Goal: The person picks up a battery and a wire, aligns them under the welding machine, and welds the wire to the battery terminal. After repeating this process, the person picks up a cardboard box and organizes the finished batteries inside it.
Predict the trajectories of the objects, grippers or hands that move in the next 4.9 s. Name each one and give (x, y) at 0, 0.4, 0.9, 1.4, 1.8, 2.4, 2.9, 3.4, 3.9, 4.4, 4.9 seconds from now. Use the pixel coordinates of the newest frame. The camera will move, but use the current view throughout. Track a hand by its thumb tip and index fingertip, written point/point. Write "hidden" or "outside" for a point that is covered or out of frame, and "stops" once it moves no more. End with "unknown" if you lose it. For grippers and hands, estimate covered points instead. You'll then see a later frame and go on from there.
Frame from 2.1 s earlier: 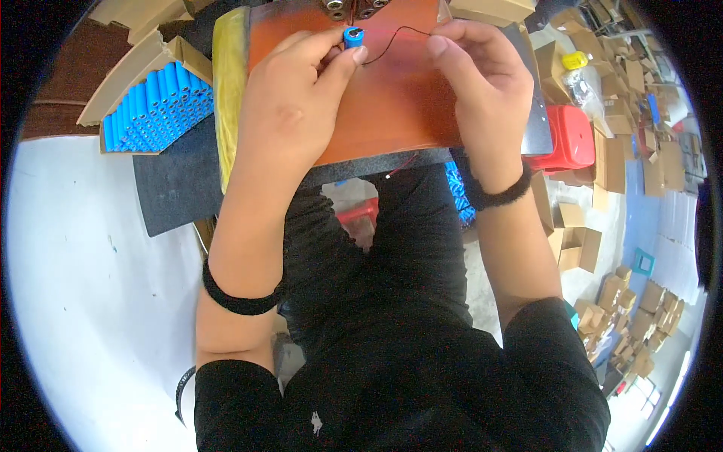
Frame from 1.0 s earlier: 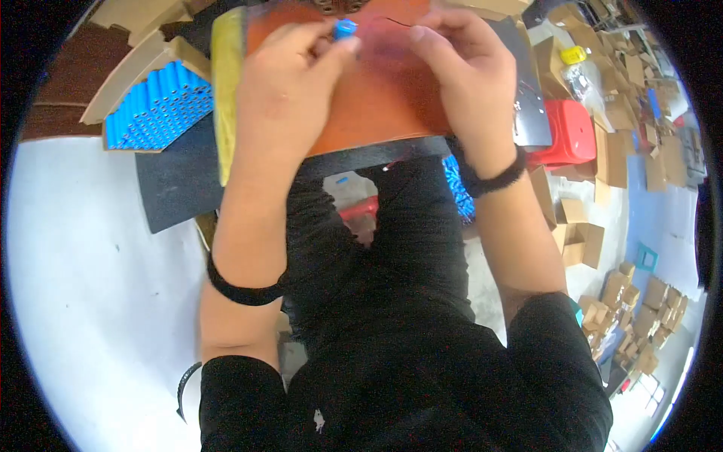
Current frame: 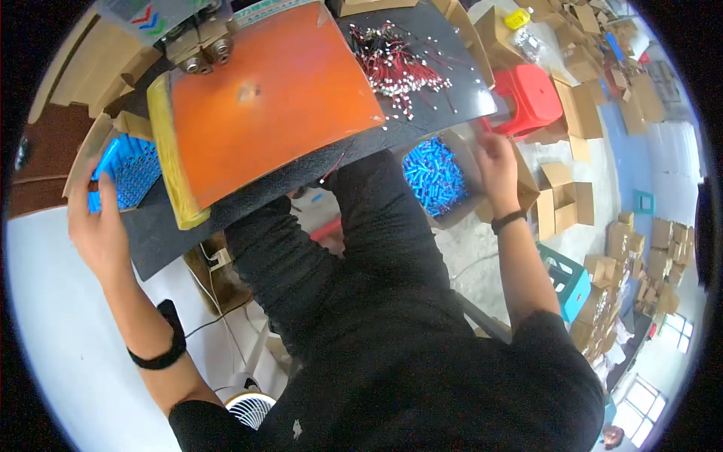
blue cylindrical battery: (105, 163) (223, 136) (241, 92) (239, 79) (237, 75) (238, 73) (242, 96) (238, 74) (236, 74) (240, 80) (460, 156)
red and black connector wire: hidden hidden hidden (304, 71) (295, 66) (301, 62) (268, 62) (263, 64) (260, 67) (253, 64) hidden
left hand: (112, 168)/(105, 153) (214, 150)/(215, 125) (243, 112)/(234, 85) (245, 96)/(228, 77) (243, 90)/(227, 74) (246, 89)/(230, 79) (250, 103)/(243, 84) (243, 89)/(237, 74) (242, 90)/(235, 84) (248, 93)/(239, 88) (130, 157)/(123, 143)
right hand: (477, 147)/(481, 137) (403, 74)/(409, 68) (470, 38)/(469, 38) (365, 79)/(372, 71) (354, 60)/(356, 60) (355, 64)/(354, 64) (304, 69)/(305, 64) (283, 49)/(290, 54) (279, 55)/(287, 60) (284, 54)/(292, 61) (484, 139)/(480, 142)

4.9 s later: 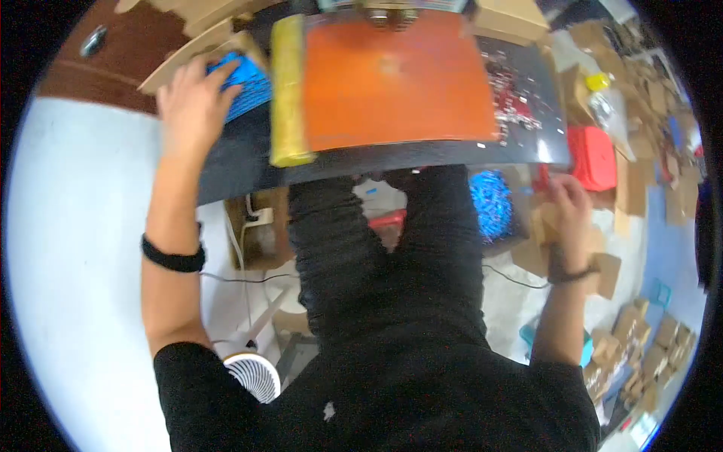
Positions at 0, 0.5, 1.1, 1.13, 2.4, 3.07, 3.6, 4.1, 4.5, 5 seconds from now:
blue cylindrical battery: hidden hidden (267, 79) (286, 82) (372, 54) (376, 51) (377, 60) (385, 73) (385, 72) (389, 59)
red and black connector wire: hidden hidden hidden hidden (449, 73) (446, 73) (439, 52) (421, 47) (420, 54) (425, 47)
left hand: (227, 83)/(223, 67) (212, 84)/(212, 67) (246, 94)/(252, 72) (263, 97)/(271, 76) (381, 68)/(369, 49) (379, 63)/(368, 45) (378, 66)/(364, 50) (379, 69)/(371, 51) (378, 76)/(374, 56) (382, 75)/(384, 57)
right hand: (551, 181)/(547, 183) (533, 183)/(537, 176) (512, 101)/(515, 101) (513, 101)/(515, 100) (497, 107)/(500, 99) (486, 105)/(492, 99) (487, 88)/(491, 84) (451, 72)/(458, 65) (457, 72)/(459, 67) (457, 59)/(448, 62)

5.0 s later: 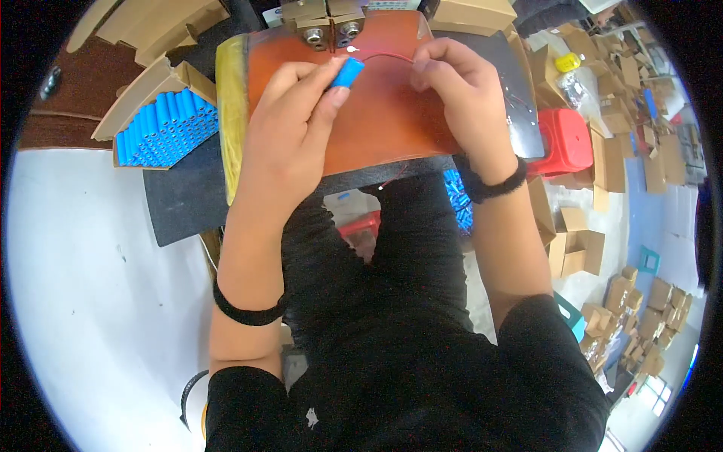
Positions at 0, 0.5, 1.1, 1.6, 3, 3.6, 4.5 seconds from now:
blue cylindrical battery: (347, 75) (335, 63) (334, 58) (365, 86) hidden hidden hidden
red and black connector wire: (387, 55) (374, 55) (376, 57) (403, 70) hidden hidden hidden
blue cylindrical battery: hidden hidden hidden hidden (188, 127) (287, 114) (339, 95)
left hand: (340, 95)/(342, 72) (339, 81)/(324, 60) (334, 75)/(322, 60) (347, 96)/(329, 75) (169, 149)/(164, 126) (287, 123)/(289, 101) (325, 119)/(311, 96)
right hand: (424, 67)/(414, 69) (411, 73)/(411, 72) (405, 75)/(414, 68) (437, 84)/(432, 83) (505, 212)/(507, 211) (473, 99)/(480, 95) (522, 118)/(523, 109)

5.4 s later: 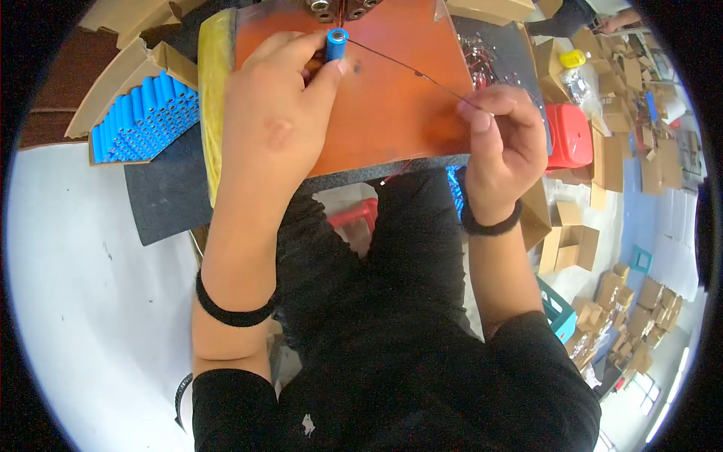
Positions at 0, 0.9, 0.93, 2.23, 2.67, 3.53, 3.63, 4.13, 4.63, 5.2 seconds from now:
blue cylindrical battery: (336, 45) (346, 63) (347, 67) (340, 46) (338, 43) (357, 59) (357, 58) (338, 76) (343, 72) (348, 75)
red and black connector wire: (418, 73) (423, 64) (423, 63) (378, 30) (375, 28) (388, 40) (386, 36) (364, 54) (368, 47) (376, 53)
left hand: (343, 66)/(334, 39) (352, 73)/(339, 51) (354, 81)/(344, 56) (344, 65)/(333, 52) (344, 62)/(329, 53) (371, 79)/(340, 66) (374, 76)/(343, 63) (354, 92)/(330, 85) (355, 86)/(336, 79) (360, 90)/(339, 75)
right hand: (470, 113)/(485, 101) (478, 104)/(488, 95) (479, 103)/(490, 93) (425, 44)/(412, 45) (419, 41)/(407, 45) (423, 49)/(417, 47) (430, 47)/(421, 45) (395, 69)/(396, 67) (397, 62)/(401, 64) (398, 61)/(398, 61)

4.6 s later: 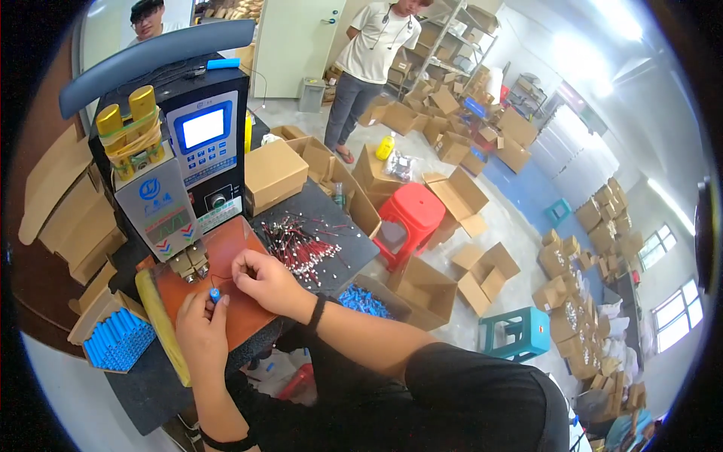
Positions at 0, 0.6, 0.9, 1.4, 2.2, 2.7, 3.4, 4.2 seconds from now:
blue cylindrical battery: (215, 296) (218, 296) (218, 296) (212, 295) (211, 293) (210, 293) (210, 294) (238, 307)
left hand: (223, 301)/(214, 301) (226, 302)/(214, 298) (227, 302)/(216, 299) (224, 299)/(212, 296) (218, 298)/(209, 295) (219, 298)/(210, 296) (215, 300)/(205, 281) (236, 315)/(208, 285)
right hand: (235, 278)/(239, 278) (238, 276)/(238, 275) (239, 275)/(239, 275) (236, 277)/(237, 275) (237, 276)/(238, 276) (237, 275)/(239, 276) (240, 274)/(240, 274) (261, 277)/(259, 271)

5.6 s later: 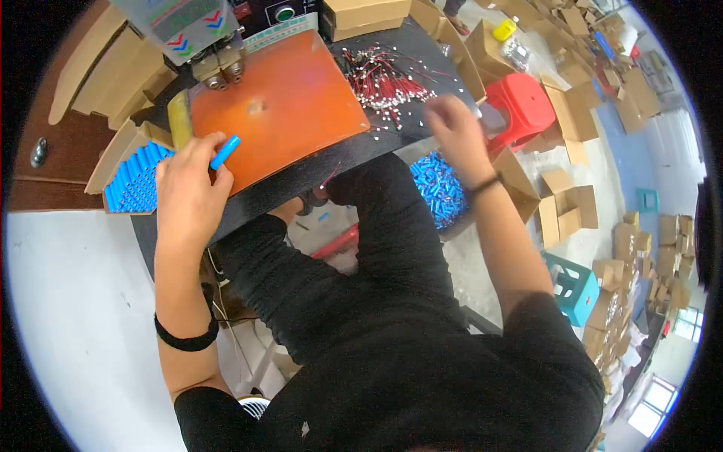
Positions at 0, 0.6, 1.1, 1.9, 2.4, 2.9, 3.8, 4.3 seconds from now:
blue cylindrical battery: (225, 153) (231, 131) (230, 125) (249, 100) (249, 95) (245, 96) (256, 105) (249, 90)
red and black connector wire: hidden hidden (436, 16) (303, 65) (309, 67) (309, 70) (276, 61) (265, 78)
left hand: (219, 167)/(218, 143) (230, 144)/(228, 121) (234, 135)/(226, 118) (250, 115)/(240, 98) (255, 108)/(242, 95) (253, 103)/(250, 87) (265, 111)/(259, 93) (255, 103)/(247, 95)
right hand: (430, 113)/(430, 108) (396, 99)/(404, 96) (471, 18)/(470, 20) (355, 56)/(347, 56) (364, 64)/(356, 59) (364, 68)/(357, 63) (309, 55)/(306, 58) (298, 53)/(292, 57)

